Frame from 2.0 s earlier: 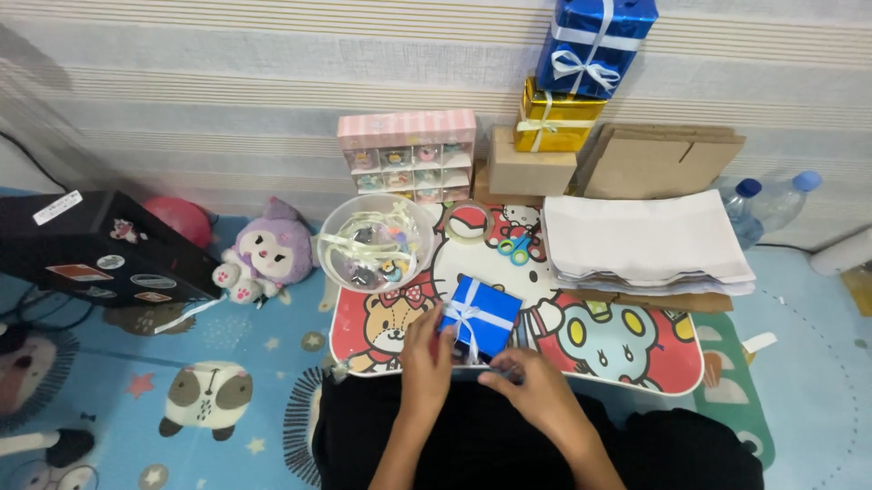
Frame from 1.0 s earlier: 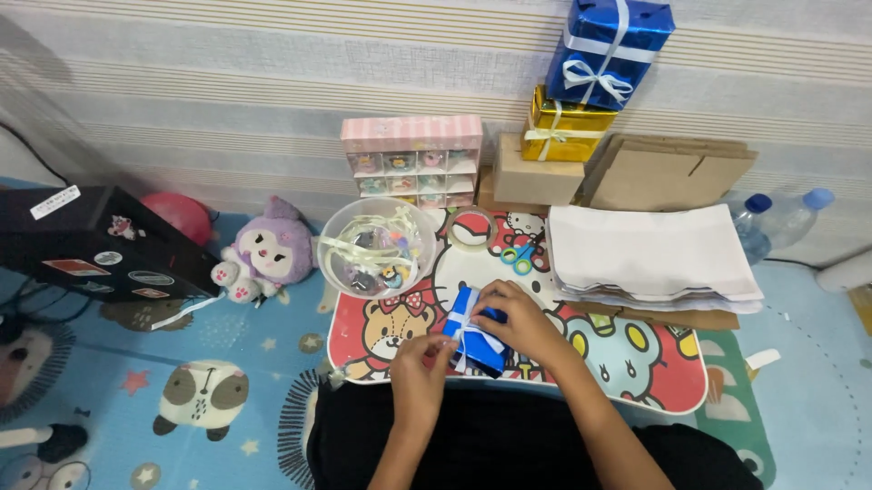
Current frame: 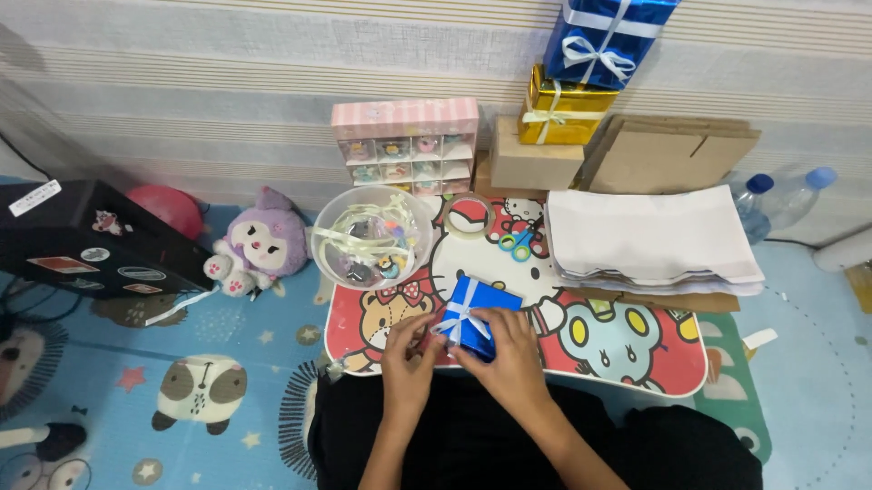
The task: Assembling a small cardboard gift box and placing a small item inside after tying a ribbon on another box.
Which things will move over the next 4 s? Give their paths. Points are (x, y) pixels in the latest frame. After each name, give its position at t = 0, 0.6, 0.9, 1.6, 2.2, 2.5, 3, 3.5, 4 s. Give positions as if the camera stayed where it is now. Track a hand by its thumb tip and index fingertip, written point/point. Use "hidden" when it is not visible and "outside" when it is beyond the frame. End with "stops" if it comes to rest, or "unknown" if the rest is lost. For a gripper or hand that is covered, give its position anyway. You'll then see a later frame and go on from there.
left hand: (445, 339)/(436, 318) (464, 338)/(458, 323) (460, 345)/(461, 323) (475, 321)/(473, 306) (446, 311)/(445, 313) (443, 309)/(444, 310) (438, 345)/(436, 332) (438, 328)/(417, 296) (449, 343)/(446, 330)
right hand: (453, 351)/(475, 313) (484, 347)/(477, 319) (464, 345)/(477, 321) (475, 347)/(476, 338) (473, 347)/(474, 339) (474, 346)/(476, 338) (509, 329)/(509, 312) (508, 340)/(546, 298) (505, 353)/(536, 309)

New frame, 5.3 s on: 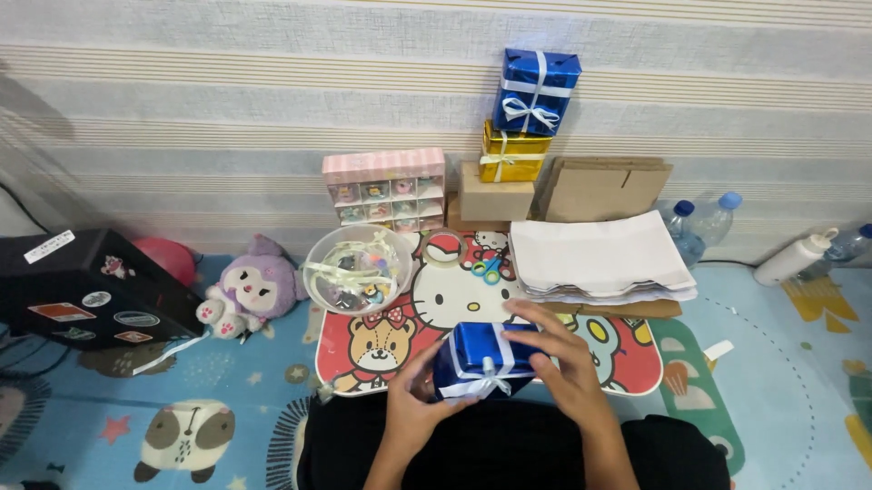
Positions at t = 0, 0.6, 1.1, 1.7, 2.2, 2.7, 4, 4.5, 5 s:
small blue gift box with white ribbon: (486, 359) (490, 347) (483, 309) (486, 301) (481, 300) (507, 273) (493, 242) (433, 239) (436, 230)
roll of clear tape: (443, 248) (443, 248) (443, 248) (443, 248) (443, 248) (443, 248) (458, 273) (464, 285) (464, 286)
left hand: (472, 404)/(447, 343) (472, 395)/(452, 334) (474, 363)/(439, 302) (483, 355)/(444, 296) (460, 348)/(439, 297) (472, 341)/(445, 294) (475, 318)/(466, 289) (498, 330)/(470, 301) (494, 328)/(471, 301)
right hand: (525, 354)/(500, 337) (518, 372)/(511, 289) (510, 311)/(510, 268) (514, 293)/(510, 263) (505, 314)/(517, 268) (536, 297)/(536, 274) (509, 257)/(516, 248) (454, 245)/(462, 224) (455, 238)/(464, 224)

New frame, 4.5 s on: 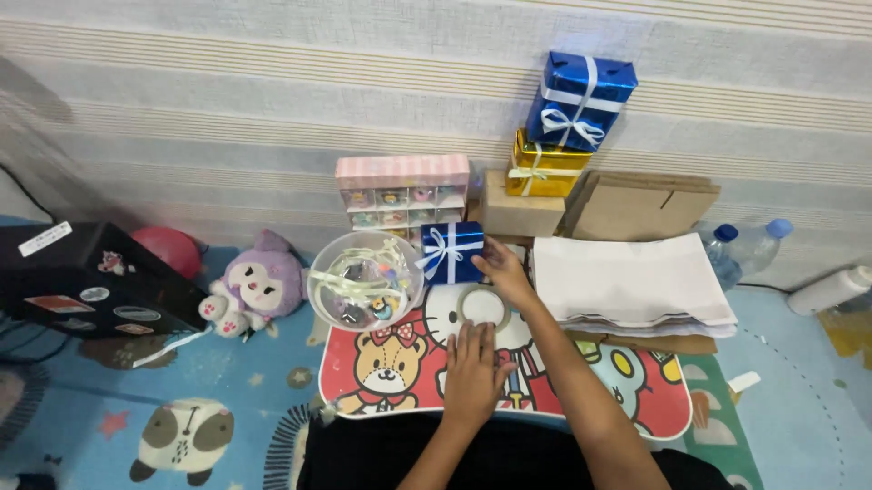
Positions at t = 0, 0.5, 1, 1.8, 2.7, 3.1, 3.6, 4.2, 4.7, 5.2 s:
roll of clear tape: (482, 308) (483, 309) (484, 307) (483, 307) (484, 310) (485, 299) (494, 289) stops
die-cut brown cardboard box blank: hidden hidden hidden hidden hidden hidden hidden (650, 354) (685, 353) (681, 350)
left hand: (517, 360)/(489, 325) (512, 358)/(489, 326) (507, 356)/(489, 324) (506, 357)/(490, 325) (495, 355)/(484, 327) (499, 352)/(502, 319) (514, 345)/(513, 307) (562, 349)/(570, 333) (617, 336)/(619, 321) (626, 353)/(630, 324)
right hand: (473, 261)/(482, 237) (474, 252)/(484, 236) (475, 259)/(485, 237) (472, 261)/(484, 239) (574, 377)/(566, 365) (700, 361)/(695, 353) (735, 367)/(732, 356) (737, 371)/(755, 352) (707, 367)/(759, 353) (699, 361)/(729, 350)

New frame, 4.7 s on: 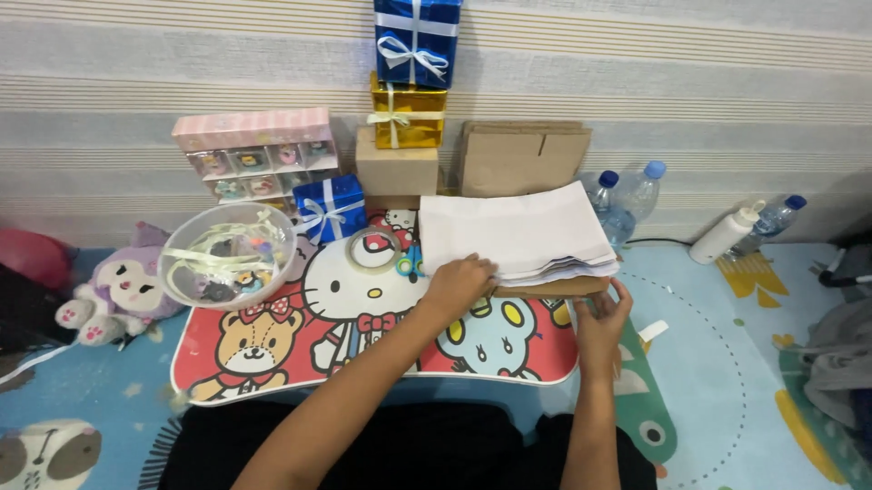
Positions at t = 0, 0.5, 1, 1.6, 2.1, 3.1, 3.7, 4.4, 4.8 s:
die-cut brown cardboard box blank: (552, 287) (552, 287) (545, 285) (545, 284) (534, 278) (561, 265) (439, 360) (449, 381) (442, 373)
left hand: (493, 282)/(496, 268) (501, 296)/(504, 269) (505, 277)/(505, 263) (509, 266)/(512, 263) (506, 262)/(508, 258) (496, 219)/(493, 221) (310, 361)/(307, 357) (362, 407)/(363, 401) (334, 358)/(325, 332)
right hand: (575, 299)/(617, 279) (570, 296)/(597, 283) (574, 292)/(579, 284) (548, 303)/(556, 290) (548, 299)/(556, 286) (553, 297)/(566, 281) (578, 307)/(592, 307) (520, 359)/(516, 337) (501, 353)/(505, 314)

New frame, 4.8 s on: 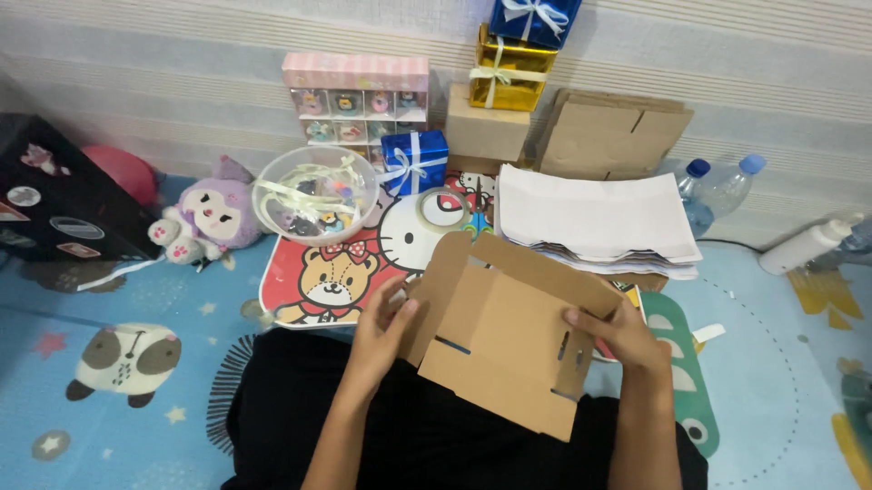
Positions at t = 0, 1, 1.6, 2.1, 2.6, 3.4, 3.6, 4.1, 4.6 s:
die-cut brown cardboard box blank: (511, 331) (434, 266) (444, 271) (431, 261) (444, 273) (459, 289) (464, 296) (466, 299) (436, 284)
left hand: (418, 297)/(406, 273) (368, 275)/(323, 236) (368, 289)/(373, 277) (363, 293)/(358, 273) (385, 309)/(393, 286) (456, 339)/(471, 291) (460, 343)/(474, 295) (469, 341)/(472, 304) (380, 291)/(401, 295)
right hand: (569, 322)/(577, 285) (498, 272)/(495, 247) (499, 319)/(524, 305) (497, 322)/(490, 313) (465, 326)/(493, 283) (498, 330)/(496, 324) (503, 338)/(501, 333) (533, 327)/(526, 329) (473, 325)/(487, 294)

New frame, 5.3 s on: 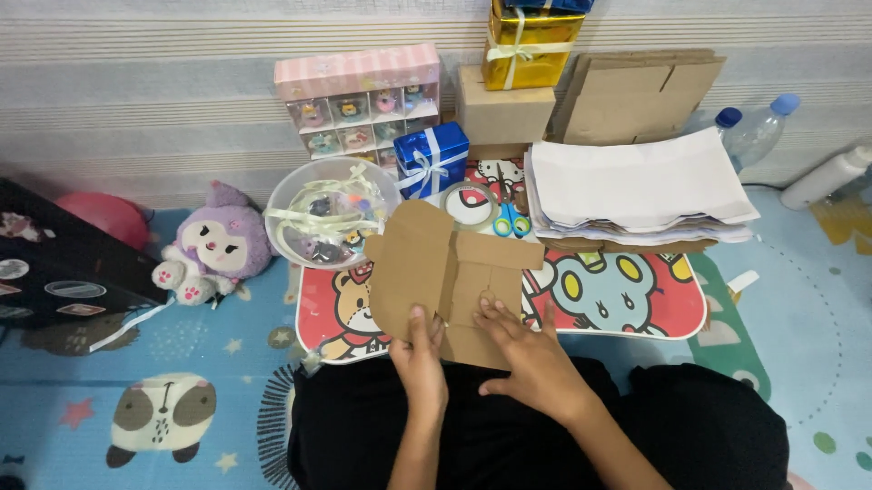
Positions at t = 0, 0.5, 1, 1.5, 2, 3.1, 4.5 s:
die-cut brown cardboard box blank: (463, 289) (448, 283) (454, 282) (457, 280) (459, 289) (468, 307) (491, 309)
left hand: (415, 315)/(426, 305) (397, 315)/(394, 313) (415, 325)/(410, 328) (417, 327)/(409, 325) (416, 326)/(414, 323) (434, 336)/(410, 308) (475, 364)/(488, 318)
right hand: (486, 394)/(478, 317) (492, 360)/(482, 340) (509, 320)/(510, 303) (508, 308)/(500, 265) (495, 372)/(496, 359) (506, 296)/(501, 263) (522, 340)/(533, 270)

